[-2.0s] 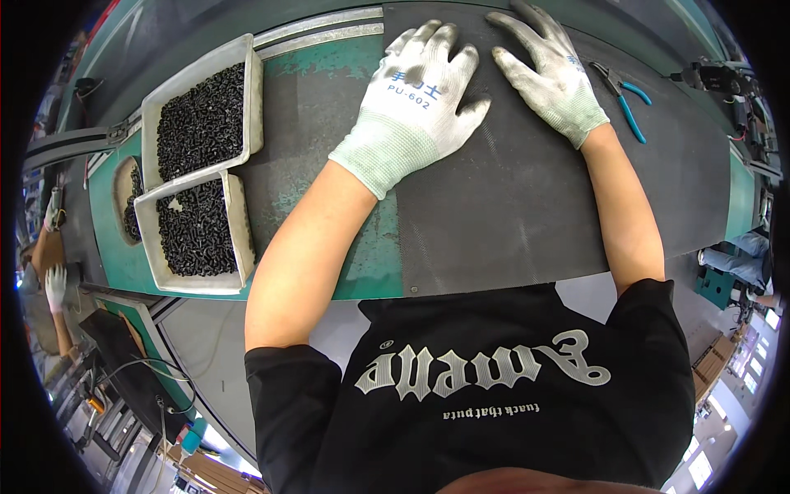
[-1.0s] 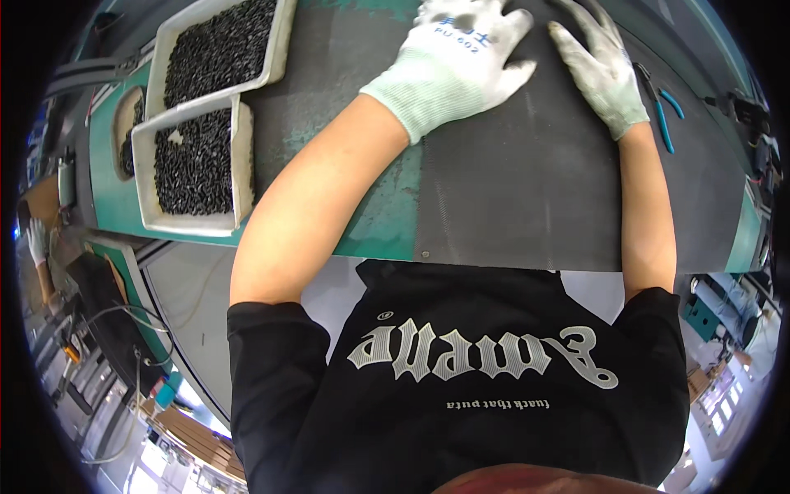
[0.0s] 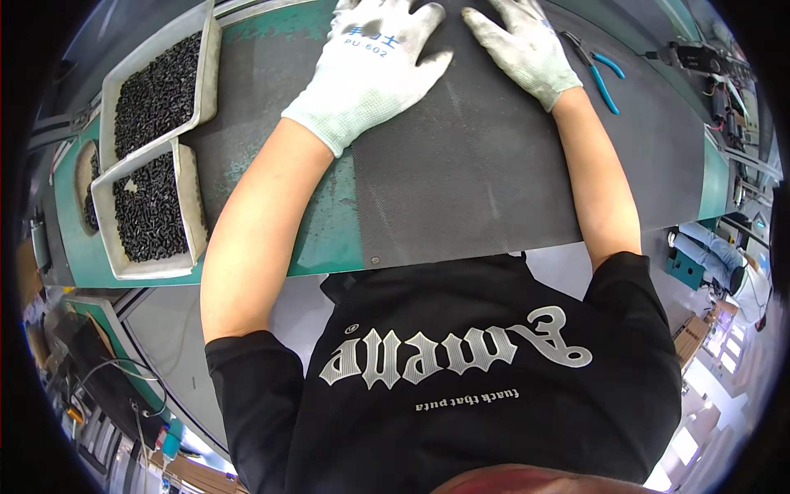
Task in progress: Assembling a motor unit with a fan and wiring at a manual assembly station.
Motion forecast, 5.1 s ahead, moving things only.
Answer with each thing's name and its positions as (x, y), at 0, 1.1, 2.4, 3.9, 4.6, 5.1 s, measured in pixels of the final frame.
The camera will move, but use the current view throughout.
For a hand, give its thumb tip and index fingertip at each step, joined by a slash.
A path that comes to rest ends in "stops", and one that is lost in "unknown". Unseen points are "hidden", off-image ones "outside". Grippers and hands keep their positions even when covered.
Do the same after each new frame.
left hand: (446, 54)/(437, 6) (467, 21)/(454, 15) (460, 21)/(440, 14) (467, 33)/(475, 18) (471, 33)/(456, 26) (465, 19)/(464, 22)

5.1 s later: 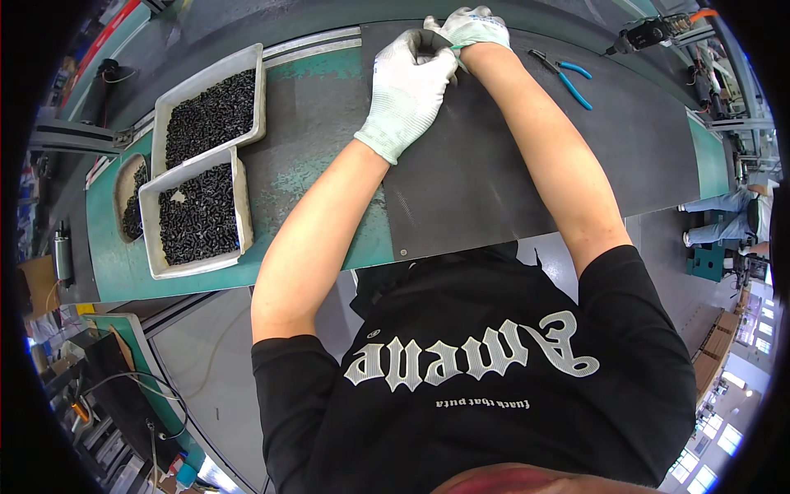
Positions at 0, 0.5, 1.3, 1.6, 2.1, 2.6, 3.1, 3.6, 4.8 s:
left hand: (449, 55)/(449, 57) (458, 62)/(457, 59) (463, 48)/(449, 34) (476, 72)/(476, 58) (449, 55)/(427, 44) (448, 41)/(439, 49) (508, 108)/(487, 104) (496, 118)/(480, 114) (259, 21)/outside
right hand: (428, 21)/(460, 21) (424, 36)/(446, 18) (431, 30)/(446, 20) (417, 37)/(438, 27) (418, 13)/(439, 5) outside outside outside (341, 85)/(342, 62)

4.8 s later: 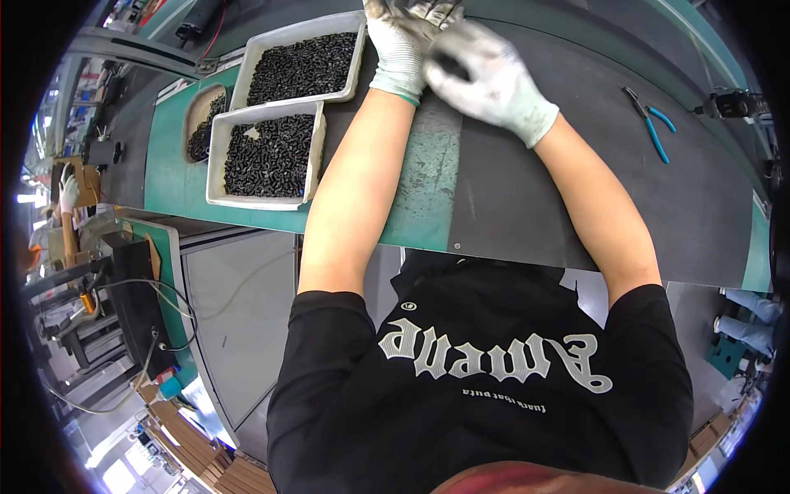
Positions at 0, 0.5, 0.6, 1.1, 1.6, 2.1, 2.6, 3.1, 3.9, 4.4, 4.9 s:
left hand: outside outside outside outside outside (489, 14)/outside (494, 34)/(473, 2) (508, 31)/(495, 8) (514, 36)/outside outside outside
right hand: (434, 71)/(439, 49) (408, 102)/(411, 79) (412, 98)/(414, 77) (434, 119)/(430, 110) (460, 66)/(477, 49) (508, 32)/(502, 29) (495, 48)/(492, 37) (486, 38)/(484, 18) (483, 106)/(480, 96) (499, 71)/(506, 60) (511, 120)/(515, 125)

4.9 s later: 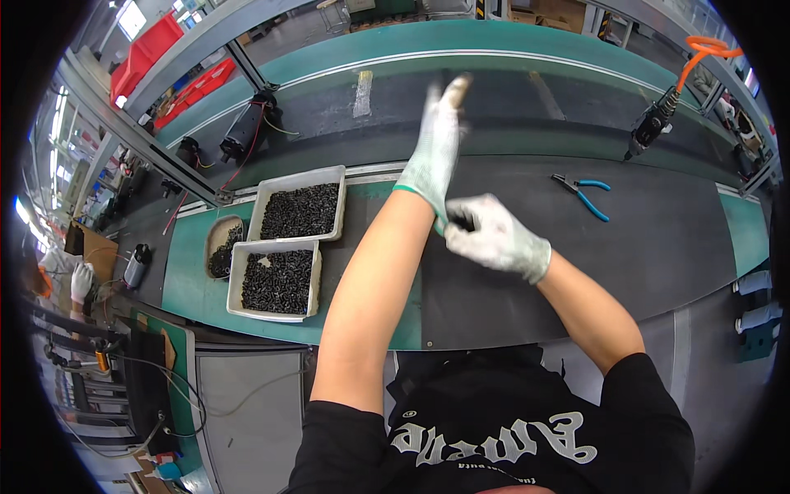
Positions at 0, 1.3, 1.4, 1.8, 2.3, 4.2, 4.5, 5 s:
grey cylindrical motor with wires: (244, 127) (253, 127) (256, 123) (258, 110) (403, 104) (500, 218) stops
black pneumatic screwdriver: (653, 122) (653, 122) (653, 122) (653, 122) (653, 122) (653, 122) (644, 120) (647, 252)
left hand: (456, 78)/(439, 78) (495, 298)/(506, 269) (497, 296)/(509, 267) (480, 294)/(497, 266) (484, 288)/(475, 277) (275, 202)/(268, 190) (276, 201)/(271, 188) (411, 272)/(416, 247)
right hand: (451, 234)/(456, 237) (219, 152)/(223, 163) (220, 150)/(222, 160) (254, 145)/(269, 138) (456, 119)/(471, 105) unknown

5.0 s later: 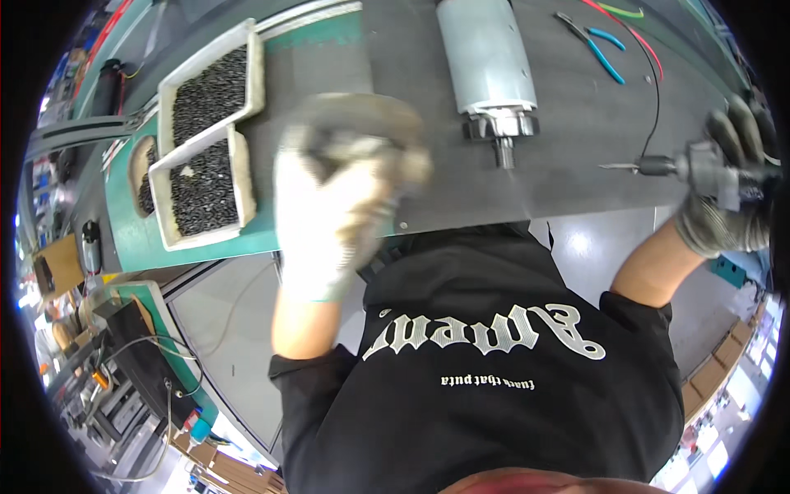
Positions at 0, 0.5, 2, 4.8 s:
black pneumatic screwdriver: (718, 175) (668, 214) (570, 141) (635, 205)
left hand: (364, 151)/(370, 103) (502, 180)/(529, 178) (461, 154)/(489, 158) (523, 189)/(543, 199)

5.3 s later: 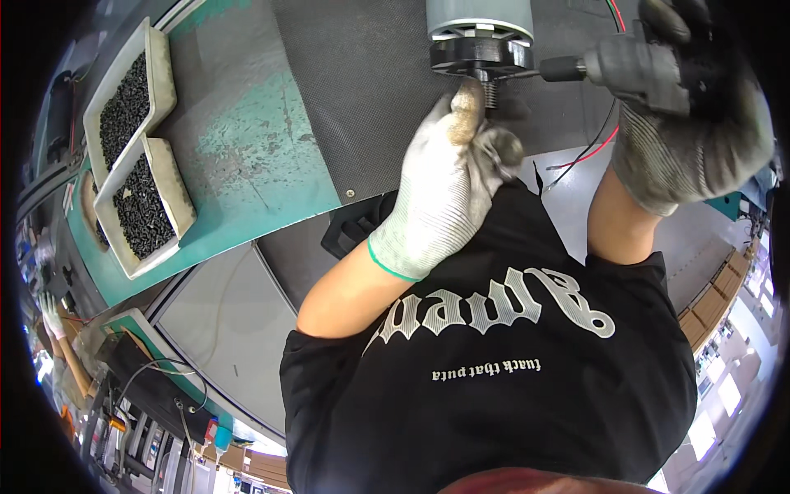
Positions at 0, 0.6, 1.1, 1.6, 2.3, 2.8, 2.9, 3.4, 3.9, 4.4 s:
black pneumatic screwdriver: (648, 74) (580, 80) hidden hidden hidden hidden hidden hidden hidden hidden
left hand: (464, 80)/(507, 96) (457, 87)/(497, 87) (447, 87)/(480, 103) (271, 206)/(340, 184) (100, 187)/(90, 183) (100, 191)/(94, 188) (95, 195)/(90, 194) (65, 231)/(58, 223) unknown

